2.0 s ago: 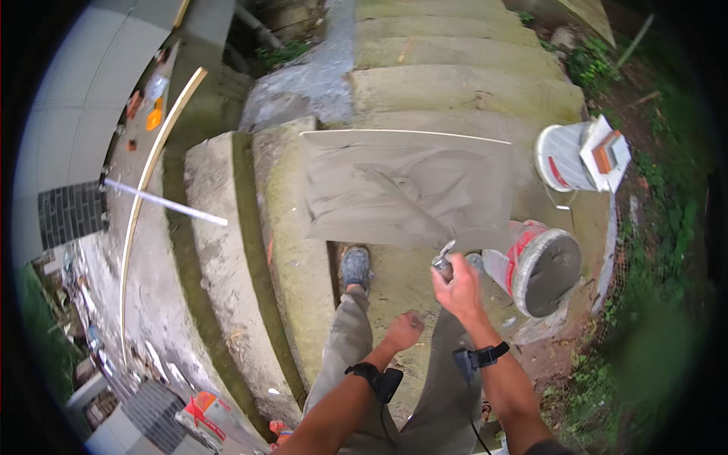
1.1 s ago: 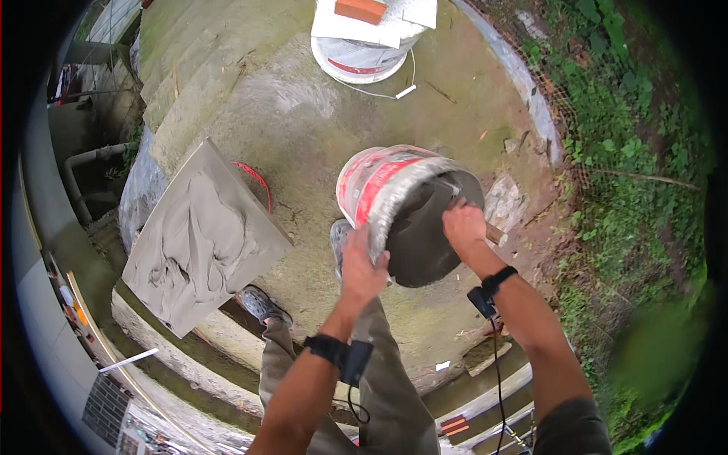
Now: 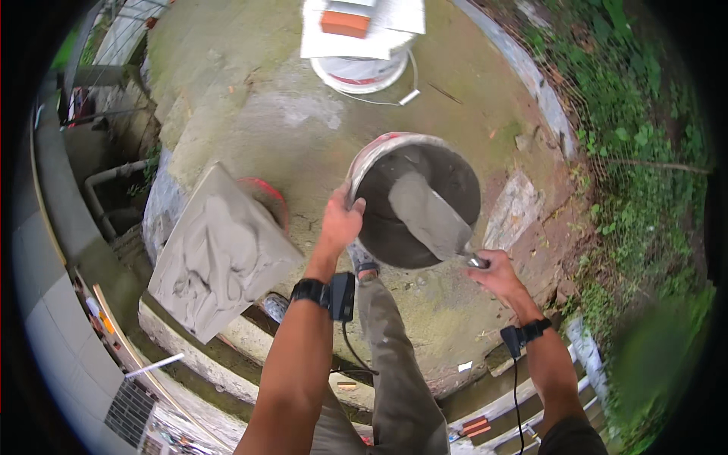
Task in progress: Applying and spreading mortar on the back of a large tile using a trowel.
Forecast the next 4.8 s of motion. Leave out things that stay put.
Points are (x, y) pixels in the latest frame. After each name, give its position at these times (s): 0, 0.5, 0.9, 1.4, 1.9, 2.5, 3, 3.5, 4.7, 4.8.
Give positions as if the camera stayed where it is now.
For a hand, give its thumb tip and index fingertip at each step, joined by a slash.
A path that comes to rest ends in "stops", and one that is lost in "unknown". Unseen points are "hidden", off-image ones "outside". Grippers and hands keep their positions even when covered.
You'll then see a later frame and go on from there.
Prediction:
steel trowel with wooden handle: (441, 225) (329, 290) (218, 305) (208, 310) (218, 328) (213, 301) (196, 320) (228, 309) (283, 308) (296, 306)
white and red mortar bucket: (414, 200) (421, 178) stops
left hand: (362, 204)/(348, 181) (307, 346)/(305, 338) (266, 406)/(268, 402) (291, 430)/(295, 427) (291, 428)/(294, 425) (284, 427)/(287, 424) (275, 422)/(279, 419) (268, 423)/(270, 420) (262, 421)/(265, 417) (262, 422)/(264, 418)
right hand: (466, 271)/(477, 273) (365, 346)/(367, 339) (247, 340)/(244, 334) (218, 331)/(234, 333) (233, 348)/(243, 345) (234, 329)/(238, 325) (206, 331)/(216, 328) (249, 325)/(251, 316) (304, 343)/(317, 336) (314, 346)/(330, 342)

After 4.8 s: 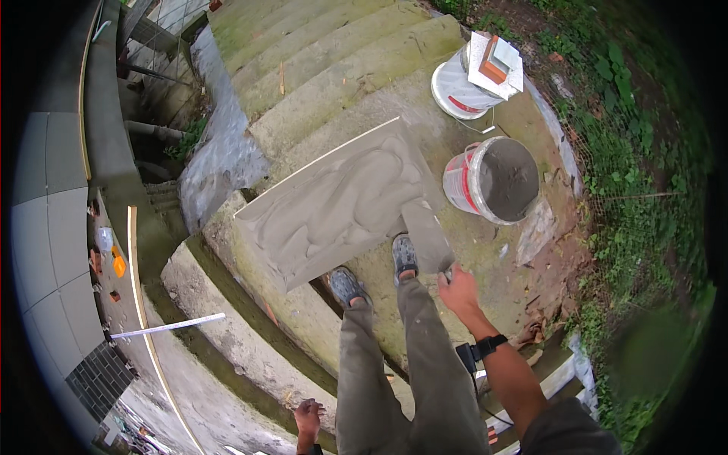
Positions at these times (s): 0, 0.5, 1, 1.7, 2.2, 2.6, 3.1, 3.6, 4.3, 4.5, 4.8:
steel trowel with wooden handle: (430, 241) (412, 221) (455, 252) (326, 270) (373, 300) (319, 276) (448, 236) (454, 221) (397, 200) (329, 199) (310, 190)
left hand: (315, 403)/(315, 399) (290, 419)/(291, 417) (301, 413)/(300, 411) (323, 434)/(323, 433) (322, 426)/(322, 425) (312, 411)/(313, 411) (302, 404)/(305, 403) (317, 402)/(315, 399) (340, 408)/(341, 406) (339, 406)/(341, 405) (334, 409)/(337, 408)
right hand: (441, 276)/(453, 274) (412, 242)/(419, 242) (449, 286)/(454, 284) (350, 261)/(353, 252) (390, 304)/(393, 292) (344, 297)/(357, 294) (439, 264)/(441, 270) (457, 251)/(464, 257) (421, 226)/(438, 233) (356, 204)/(381, 204) (328, 188)/(355, 190)

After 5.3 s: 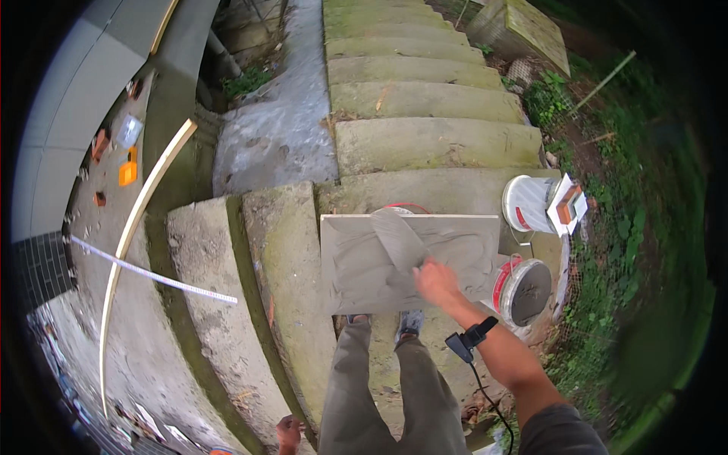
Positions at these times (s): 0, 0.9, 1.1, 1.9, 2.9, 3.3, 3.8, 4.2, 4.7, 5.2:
steel trowel with wooden handle: (402, 245) (370, 208) (356, 215) (522, 213) (503, 249) (499, 328) (516, 322) stops
left hand: (296, 419)/(296, 416) (322, 424)/(324, 421) (323, 431)/(326, 429) (310, 417)/(308, 413) (331, 410)/(327, 406) (316, 400)/(315, 407) (307, 304)/(298, 305) (297, 285)/(295, 288) (306, 282)/(308, 292) (307, 278)/(302, 285)
right hand: (419, 269)/(431, 269) (380, 227)/(394, 237) (369, 236)/(381, 242) (523, 230)/(525, 235) (492, 272)/(488, 280) (501, 349)/(500, 355) (515, 337)/(518, 335) (502, 293)/(502, 290) (498, 284)/(493, 282) (493, 291)/(492, 290)

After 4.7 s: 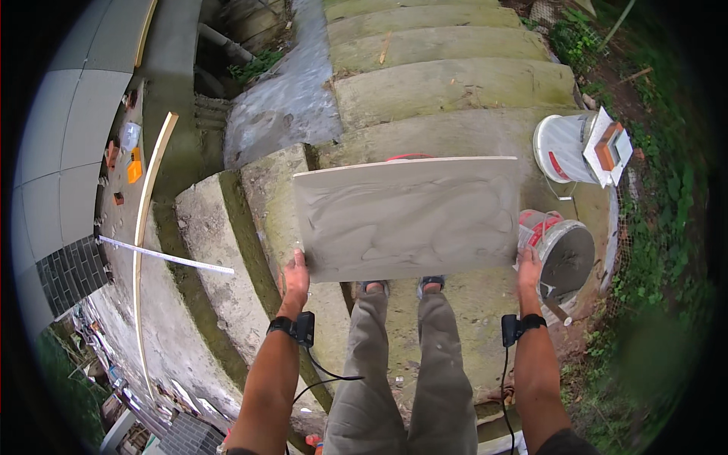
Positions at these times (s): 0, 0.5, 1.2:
large mortar-coated tile: (409, 217) (410, 221) (398, 234)
left hand: (297, 250)/(305, 260) (294, 245)/(296, 254) (284, 203)/(291, 207)
right hand: (527, 247)/(522, 245) (520, 256)/(520, 255) (512, 263)/(504, 267)

